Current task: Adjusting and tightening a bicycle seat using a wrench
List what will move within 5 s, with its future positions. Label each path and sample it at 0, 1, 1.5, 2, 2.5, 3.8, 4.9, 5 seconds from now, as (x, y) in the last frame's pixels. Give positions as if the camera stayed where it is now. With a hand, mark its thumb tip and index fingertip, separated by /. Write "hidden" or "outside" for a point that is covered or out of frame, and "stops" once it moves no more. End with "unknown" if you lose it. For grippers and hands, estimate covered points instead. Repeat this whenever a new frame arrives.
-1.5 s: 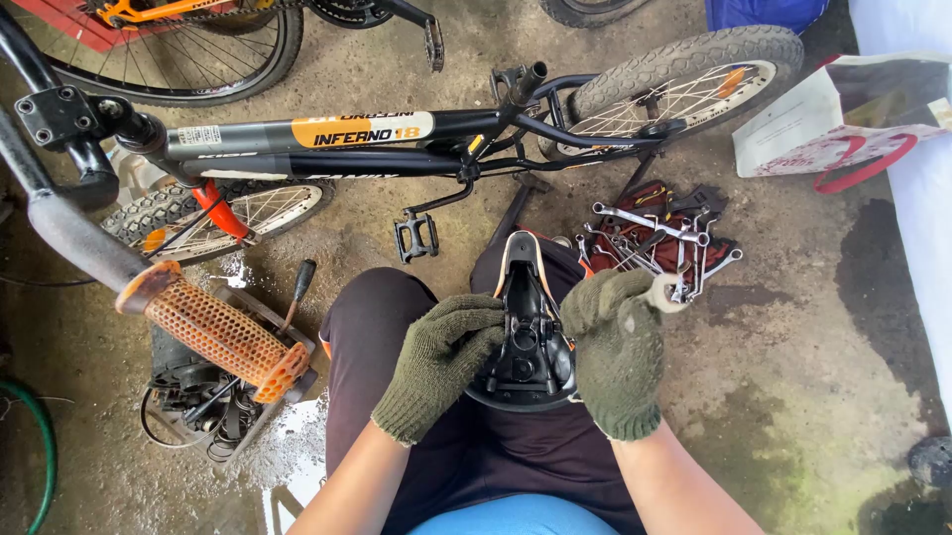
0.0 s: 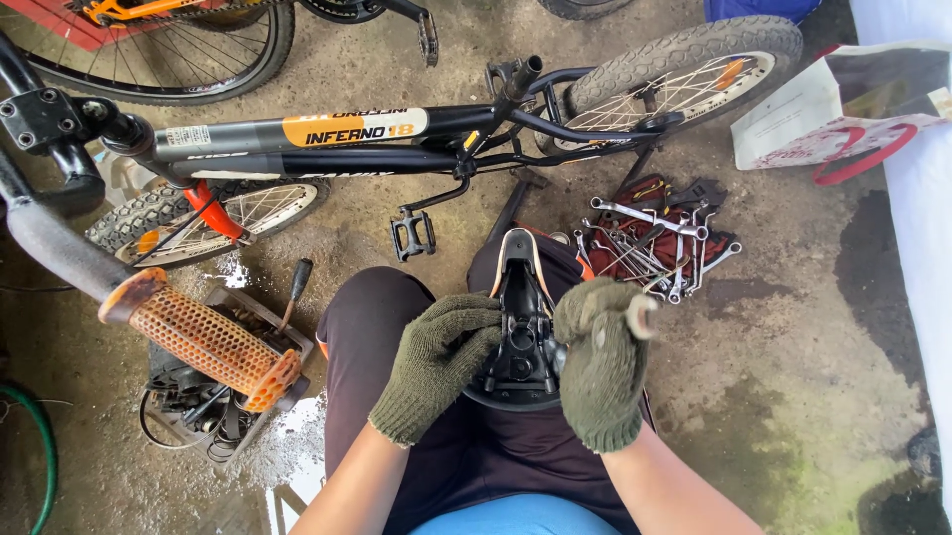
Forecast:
silver combination wrench: (613, 320) (569, 256) (613, 280) (599, 329) (588, 300) (610, 273) (561, 266) (566, 266)
left hand: (498, 338)/(502, 319) (490, 332)/(504, 306) (500, 340)/(504, 319) (490, 337)/(510, 318) (500, 340)/(504, 319) (500, 329)/(508, 310) (488, 314)/(500, 295) (500, 325)/(505, 304)
right hand: (591, 317)/(588, 317) (577, 223)/(554, 225) (645, 267)/(595, 246) (619, 312)/(575, 315) (588, 286)/(565, 296) (583, 290)/(587, 272) (554, 258)/(554, 245) (559, 258)/(562, 248)

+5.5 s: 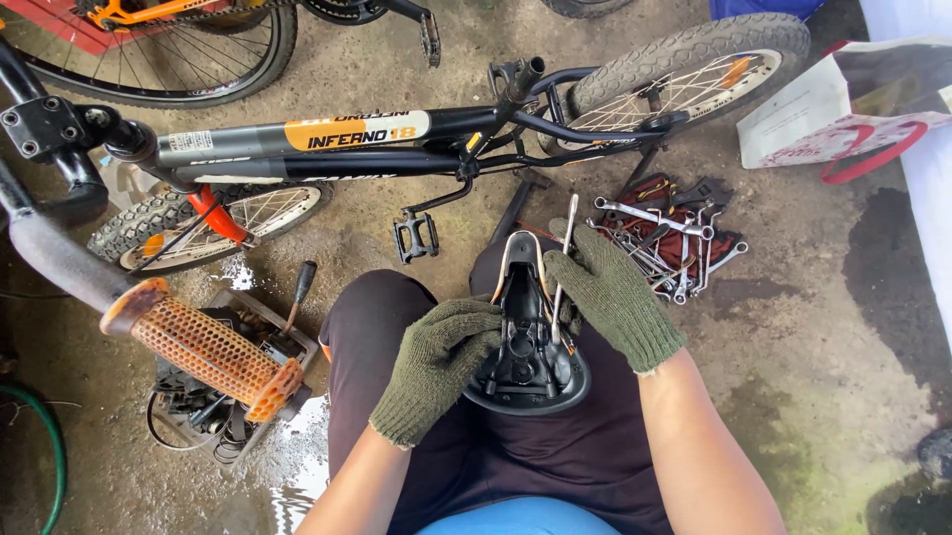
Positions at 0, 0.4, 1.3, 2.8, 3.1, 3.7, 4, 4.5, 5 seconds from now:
silver combination wrench: (565, 265) (599, 275) (577, 343) (612, 323) (622, 359) (630, 365) (614, 394) (598, 400) (605, 404)
left hand: (506, 338)/(508, 317) (501, 335)/(508, 315) (502, 333)/(504, 312) (500, 346)/(505, 325) (501, 347)/(506, 325) (500, 346)/(505, 325) (500, 336)/(505, 317) (483, 329)/(500, 310) (496, 342)/(500, 323)
right hand: (555, 265)/(554, 235) (577, 280)/(586, 237) (582, 344)/(546, 324) (581, 317)/(583, 306) (592, 355)/(583, 331) (615, 382)/(626, 341) (628, 436)/(632, 407) (573, 455)/(564, 413) (577, 387)/(570, 358)

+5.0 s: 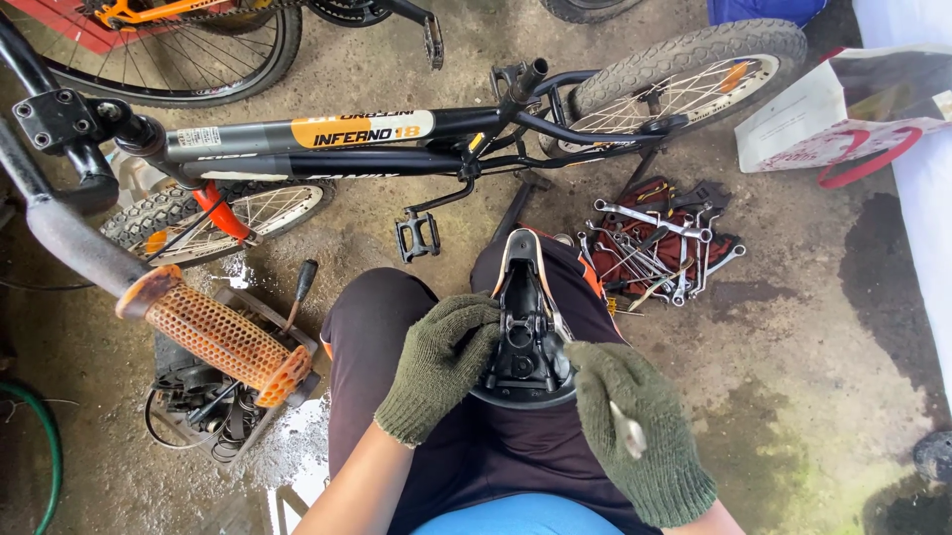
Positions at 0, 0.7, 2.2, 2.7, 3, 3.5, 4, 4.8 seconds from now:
silver combination wrench: (604, 395) (616, 363) (614, 284) (615, 376) (603, 398) (615, 348) (573, 254) (624, 344)
right hand: (576, 378)/(569, 350) (576, 346)/(576, 357) (594, 269)/(590, 242) (588, 360)/(586, 341) (579, 376)/(576, 353) (581, 338)/(574, 321) (561, 239)/(568, 217) (614, 334)/(622, 323)

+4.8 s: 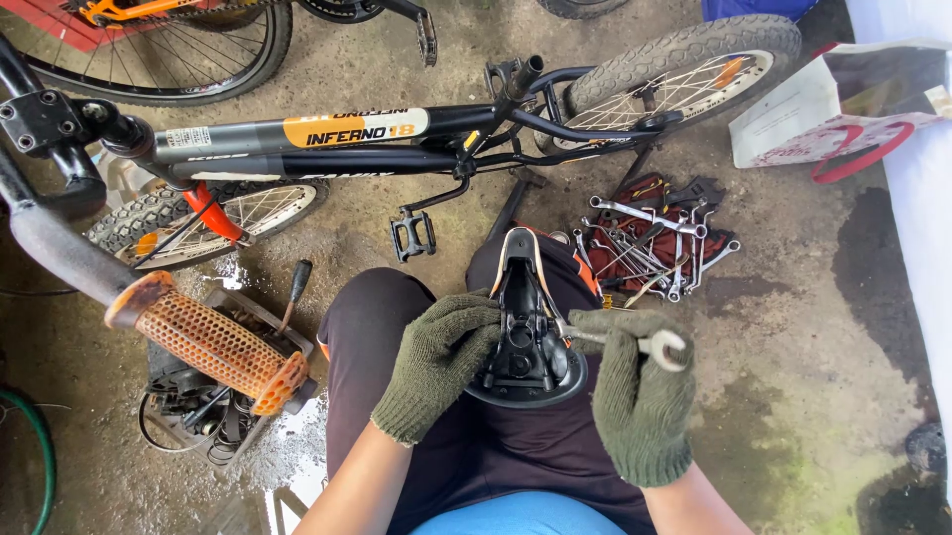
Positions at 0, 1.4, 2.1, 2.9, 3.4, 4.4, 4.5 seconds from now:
silver combination wrench: (622, 342) (565, 252) (624, 368) (609, 330) (551, 241) (611, 383) (609, 386)
right hand: (612, 332)/(619, 321) (554, 221)/(555, 213) (594, 349)/(584, 342) (586, 307)/(584, 290) (527, 211)/(543, 231) (594, 375)/(597, 362) (586, 380)/(592, 367)

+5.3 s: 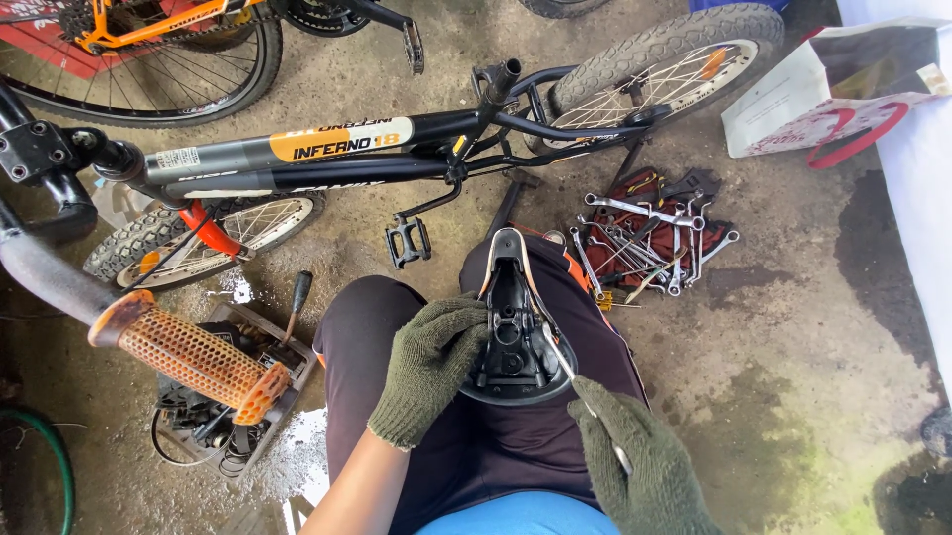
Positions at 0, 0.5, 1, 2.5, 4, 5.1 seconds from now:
silver combination wrench: (585, 398) (576, 394) (575, 392) (540, 272) (587, 324) (618, 335)
right hand: (584, 430)/(579, 389) (571, 427)/(568, 380) (573, 421)/(566, 383) (535, 233)/(532, 247) (570, 311)/(574, 323) (608, 320)/(608, 329)

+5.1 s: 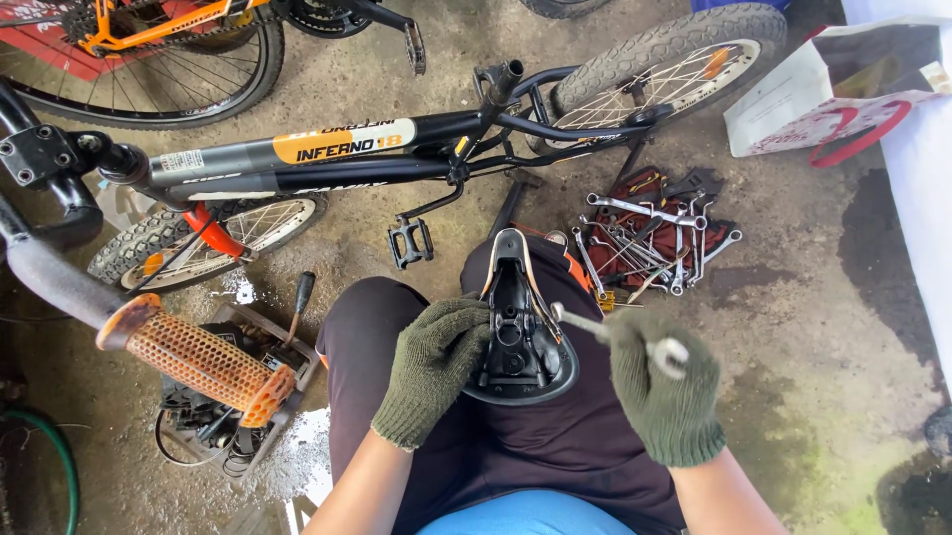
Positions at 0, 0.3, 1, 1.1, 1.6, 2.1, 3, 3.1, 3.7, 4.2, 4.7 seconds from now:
silver combination wrench: (620, 337) (598, 378) (586, 312) (566, 285) (546, 252) (560, 278) (652, 369) (667, 354) (583, 320) (570, 346) (570, 286)
left hand: (487, 337)/(494, 315) (484, 340)/(493, 315) (491, 333)/(492, 313) (491, 335)/(491, 314) (485, 336)/(492, 319) (484, 336)/(490, 320) (491, 341)/(493, 315) (487, 340)/(492, 318) (485, 332)/(497, 312) (487, 337)/(497, 314) (482, 342)/(477, 291)
right hand: (610, 322)/(611, 331) (585, 385)/(589, 361) (571, 293)/(581, 316) (549, 259)/(564, 272) (520, 220)/(552, 228) (551, 233)/(572, 262) (648, 354)/(633, 345) (638, 334)/(629, 343) (540, 329)/(566, 314) (556, 353)/(548, 325) (547, 305)/(549, 282)

